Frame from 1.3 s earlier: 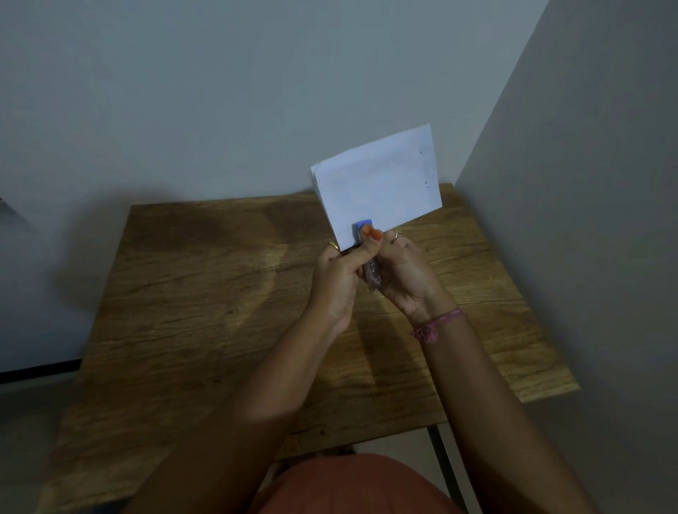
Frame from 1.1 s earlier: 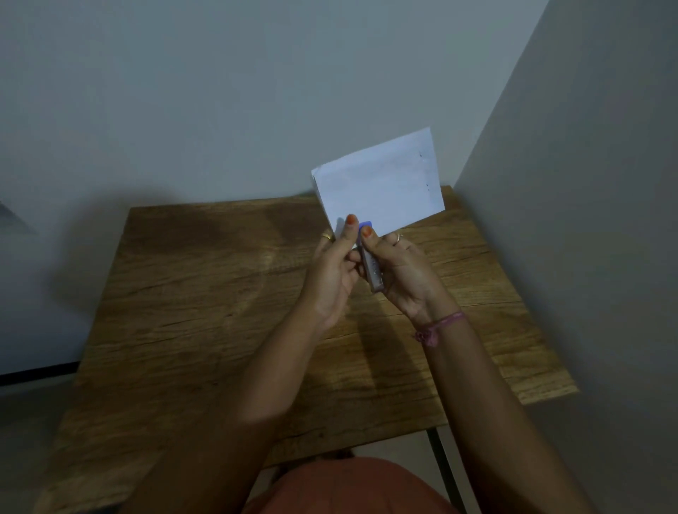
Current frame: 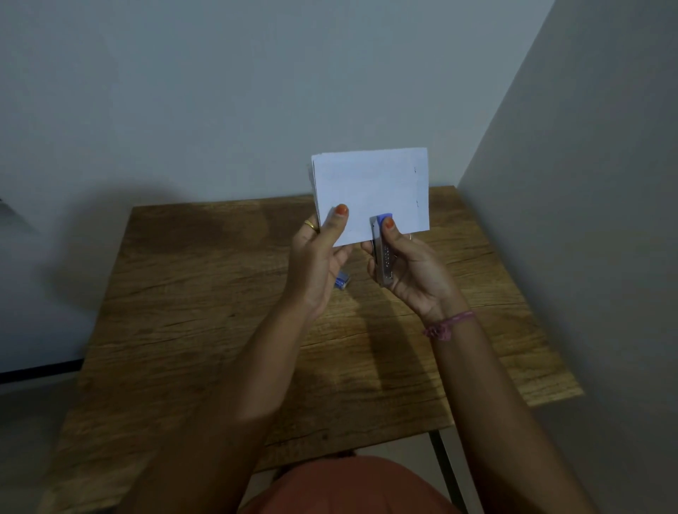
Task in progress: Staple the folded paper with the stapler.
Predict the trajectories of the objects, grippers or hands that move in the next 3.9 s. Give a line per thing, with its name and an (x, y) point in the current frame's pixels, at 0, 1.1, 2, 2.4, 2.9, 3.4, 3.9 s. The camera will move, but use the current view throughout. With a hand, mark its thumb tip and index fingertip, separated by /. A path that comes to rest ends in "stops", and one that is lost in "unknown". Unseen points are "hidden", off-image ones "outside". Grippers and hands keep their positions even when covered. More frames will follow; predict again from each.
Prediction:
folded white paper: (372, 195) (361, 203) (330, 218) (285, 228) (269, 269) (272, 277) (272, 279)
blue and silver stapler: (383, 250) (373, 257) (374, 263) (386, 262) (374, 265) stops
left hand: (344, 212)/(348, 203) (381, 232)/(366, 218) (287, 233)/(279, 228) (261, 259)/(248, 255) (253, 296)/(237, 294) (258, 303)/(238, 297) (260, 305)/(230, 302)
right hand: (381, 222)/(368, 225) (364, 232)/(351, 228) (368, 251)/(365, 256) (381, 268)/(390, 260) (368, 265)/(380, 255) (364, 268)/(382, 254) (365, 274)/(386, 266)

